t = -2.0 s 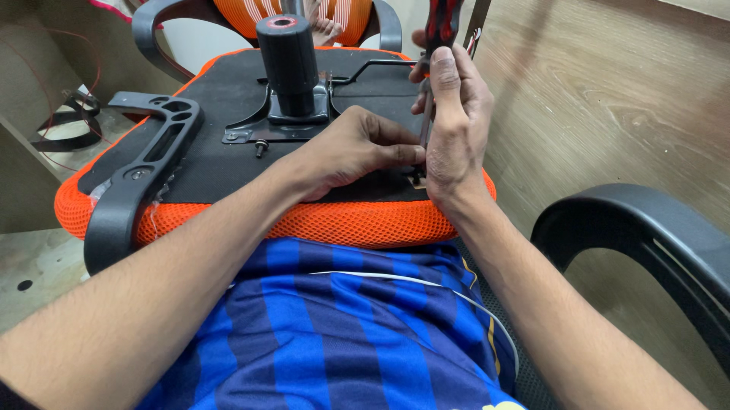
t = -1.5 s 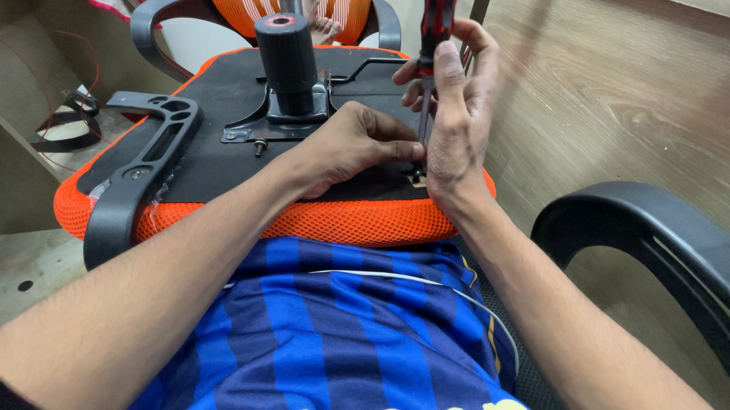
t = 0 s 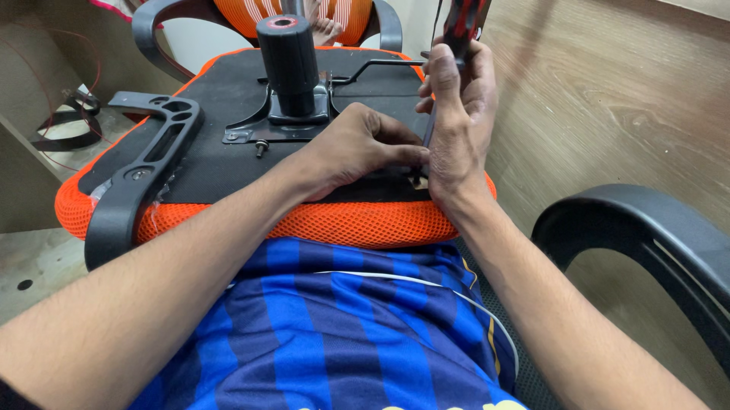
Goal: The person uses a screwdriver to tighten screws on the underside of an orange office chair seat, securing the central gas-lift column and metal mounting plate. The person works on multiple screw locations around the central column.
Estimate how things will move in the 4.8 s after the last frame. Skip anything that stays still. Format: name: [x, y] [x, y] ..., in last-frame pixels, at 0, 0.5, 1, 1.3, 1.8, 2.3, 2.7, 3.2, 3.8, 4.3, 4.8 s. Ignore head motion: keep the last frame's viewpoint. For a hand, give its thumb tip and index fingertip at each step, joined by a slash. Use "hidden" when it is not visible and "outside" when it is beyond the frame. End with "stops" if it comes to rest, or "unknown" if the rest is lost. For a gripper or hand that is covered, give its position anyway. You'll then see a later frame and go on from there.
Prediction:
red and black screwdriver: [455, 50] [463, 61] [442, 55] [440, 54] [432, 53] [433, 58] [432, 55] [432, 49] [433, 42] [426, 45] [434, 44]
right hand: [444, 53]/[435, 44] [434, 57]/[432, 51] [455, 63]/[447, 42] [430, 65]/[431, 38] [434, 67]/[436, 42] [446, 53]/[433, 47] [444, 55]/[433, 45] [421, 57]/[425, 38] [418, 49]/[428, 45] [405, 55]/[427, 40] [417, 51]/[425, 43]

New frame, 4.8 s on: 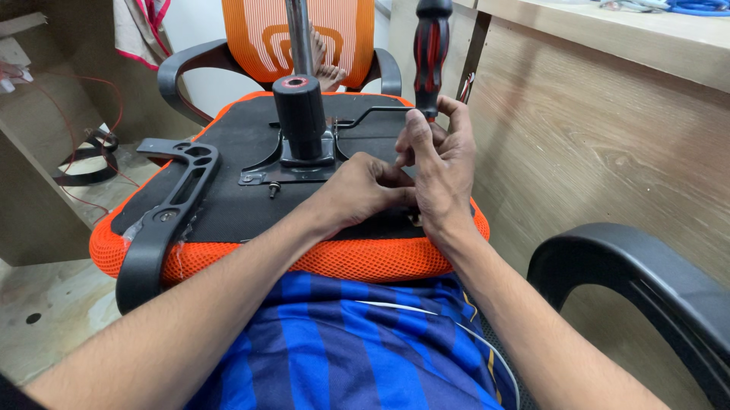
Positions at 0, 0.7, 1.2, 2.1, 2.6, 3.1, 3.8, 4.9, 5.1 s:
red and black screwdriver: [425, 106] [411, 105] [422, 104] [425, 106] [426, 104] [421, 104] [398, 106] [401, 105] [404, 106]
right hand: [411, 113]/[418, 104] [409, 116]/[413, 104] [418, 112]/[424, 104] [409, 115]/[424, 103] [416, 113]/[426, 102] [412, 109]/[415, 103] [396, 116]/[401, 101] [399, 115]/[394, 108] [401, 114]/[396, 107]

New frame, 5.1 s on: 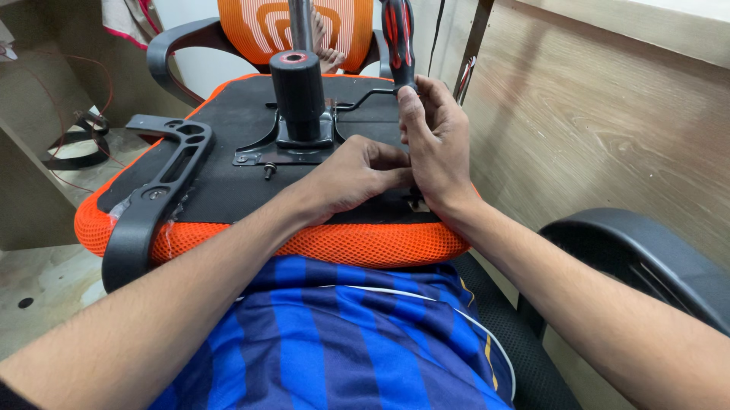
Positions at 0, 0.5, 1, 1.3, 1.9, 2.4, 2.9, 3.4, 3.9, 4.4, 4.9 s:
red and black screwdriver: [405, 83] [412, 83] [419, 83] [418, 86] [417, 76] [417, 81] [422, 78] [412, 79] [408, 80] [414, 79] [416, 81]
right hand: [402, 91]/[397, 84] [410, 92]/[404, 84] [420, 87]/[412, 84] [433, 71]/[400, 75] [410, 83]/[415, 63] [417, 75]/[414, 53] [421, 73]/[412, 56] [412, 73]/[404, 57] [412, 79]/[397, 76] [419, 74]/[407, 65] [425, 72]/[405, 80]

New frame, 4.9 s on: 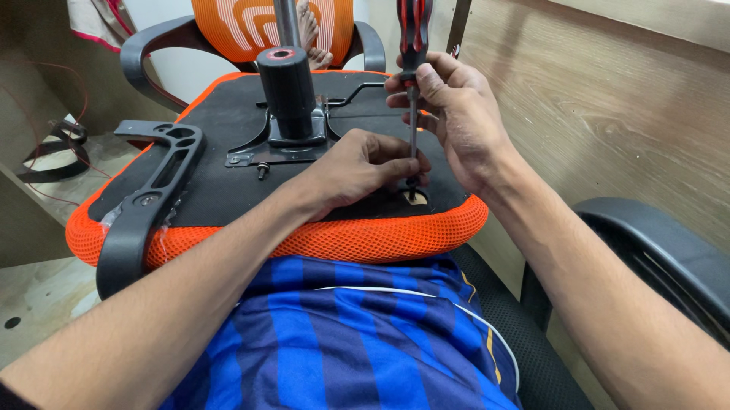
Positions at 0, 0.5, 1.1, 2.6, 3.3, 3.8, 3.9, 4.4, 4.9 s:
red and black screwdriver: [412, 73] [430, 81] [450, 75] [400, 98] [470, 74] [465, 74] stops
dark metal screw: [412, 191] [408, 183] hidden [297, 163] stops
dark metal screw with washer: [262, 171] [262, 171] [262, 171] hidden [417, 169] [416, 185] stops
left hand: [419, 166]/[427, 170] [415, 178]/[411, 176] [390, 176]/[401, 176] [264, 164]/[273, 143] [421, 171]/[429, 159] [410, 186]/[421, 170] [409, 189]/[421, 171] [410, 189]/[419, 172] [417, 185]/[422, 181]
right hand: [421, 63]/[400, 73] [407, 95]/[411, 62] [427, 80]/[429, 63] [385, 106]/[386, 79] [457, 64]/[454, 54] [447, 68]/[451, 53] [447, 69]/[450, 51] [445, 72]/[450, 53] [472, 71]/[449, 58]

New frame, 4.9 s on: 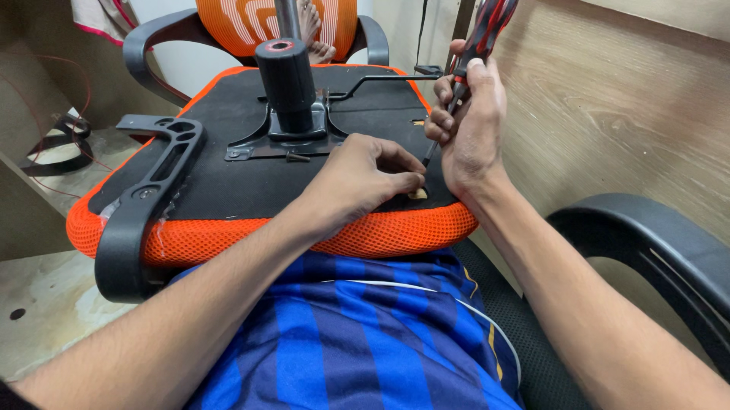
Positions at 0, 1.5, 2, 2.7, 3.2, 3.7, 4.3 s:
red and black screwdriver: [465, 71] [473, 57] [474, 62] [481, 66] [455, 66] [410, 62] [416, 61]
left hand: [419, 179]/[424, 175] [418, 179]/[421, 170] [414, 181]/[420, 170] [415, 182]/[419, 165] [427, 163]/[426, 156] [428, 155]/[428, 168] [427, 149]/[435, 162]
right hand: [477, 64]/[453, 50] [471, 61]/[457, 43] [471, 60]/[467, 50] [480, 62]/[471, 60] [435, 64]/[449, 44] [399, 71]/[406, 50] [406, 72]/[402, 57]

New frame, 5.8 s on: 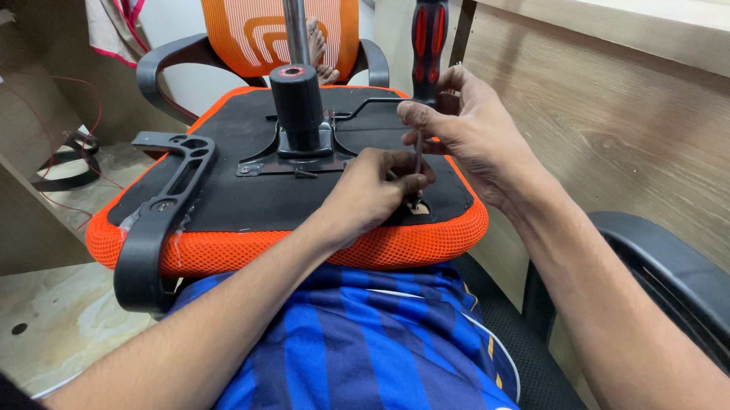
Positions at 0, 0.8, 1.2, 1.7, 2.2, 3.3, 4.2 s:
left hand: [425, 179]/[426, 187] [422, 181]/[430, 186] [424, 181]/[427, 181] [423, 179]/[426, 185] [421, 175]/[427, 170] [423, 176]/[429, 173] [420, 177]/[435, 167]
right hand: [404, 108]/[415, 92] [422, 93]/[406, 93] [409, 100]/[412, 96] [395, 110]/[409, 93] [402, 115]/[420, 94] [403, 113]/[416, 92] [421, 113]/[410, 92]

